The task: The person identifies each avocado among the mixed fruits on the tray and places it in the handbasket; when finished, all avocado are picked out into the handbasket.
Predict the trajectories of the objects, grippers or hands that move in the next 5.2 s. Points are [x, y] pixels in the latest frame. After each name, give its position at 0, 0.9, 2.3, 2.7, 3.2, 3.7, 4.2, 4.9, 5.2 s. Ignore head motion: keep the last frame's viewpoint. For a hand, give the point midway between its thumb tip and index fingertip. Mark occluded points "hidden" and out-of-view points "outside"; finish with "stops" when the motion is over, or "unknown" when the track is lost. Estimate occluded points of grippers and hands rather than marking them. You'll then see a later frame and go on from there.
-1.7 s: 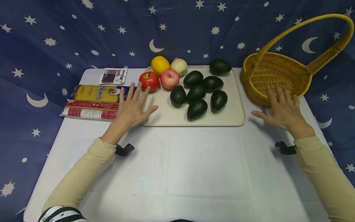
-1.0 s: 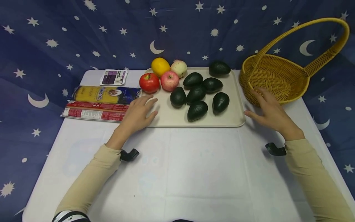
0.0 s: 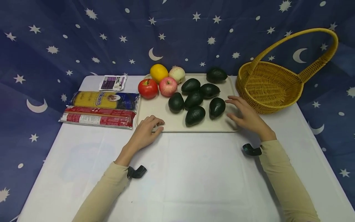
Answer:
dark green avocado: [217, 108] [214, 107] [229, 97] [237, 94] [245, 91] [254, 89] [260, 89] [256, 91] [255, 93]
right hand: [226, 109] [215, 108] [230, 97] [237, 93] [246, 89] [256, 86] [262, 86] [260, 89] [259, 90]

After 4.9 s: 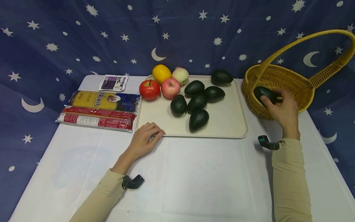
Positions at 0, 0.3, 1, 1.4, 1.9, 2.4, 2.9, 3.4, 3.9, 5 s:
dark green avocado: [266, 96] [264, 97] [263, 100] [262, 100] stops
right hand: [268, 93] [267, 94] [265, 98] [263, 99] [260, 94] [254, 94] [247, 95] [240, 97] [225, 102] [200, 119]

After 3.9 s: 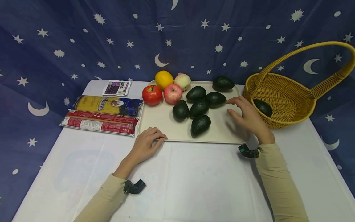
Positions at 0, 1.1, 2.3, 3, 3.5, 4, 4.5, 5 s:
dark green avocado: [201, 125] [201, 125] [204, 128] [215, 125] [227, 121] [236, 117] [248, 111] [255, 110]
right hand: [227, 107] [202, 124] [202, 129] [214, 126] [226, 122] [234, 117] [247, 111] [253, 108]

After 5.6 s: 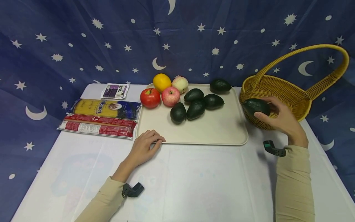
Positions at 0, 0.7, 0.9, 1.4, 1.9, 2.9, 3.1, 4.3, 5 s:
dark green avocado: [257, 109] [264, 105] [266, 105] [272, 102] [276, 104] [277, 106] [278, 107] [278, 110] [275, 111]
right hand: [257, 107] [266, 103] [268, 102] [274, 102] [278, 103] [279, 104] [279, 104] [276, 108] [276, 104]

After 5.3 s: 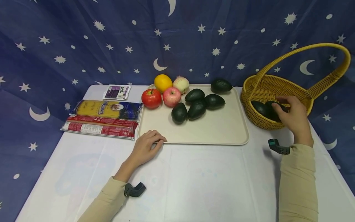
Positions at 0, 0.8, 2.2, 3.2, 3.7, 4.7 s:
right hand: [274, 100] [259, 100] [230, 105] [216, 98] [212, 99] [218, 100]

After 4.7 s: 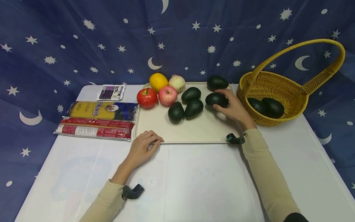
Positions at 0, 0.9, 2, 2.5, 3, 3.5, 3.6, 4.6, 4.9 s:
dark green avocado: [217, 101] [222, 101] [236, 102] [238, 102] [242, 102] [248, 101] [251, 101] [262, 96] [266, 96]
right hand: [214, 99] [220, 100] [233, 99] [234, 99] [237, 98] [245, 97] [247, 97] [262, 93] [266, 92]

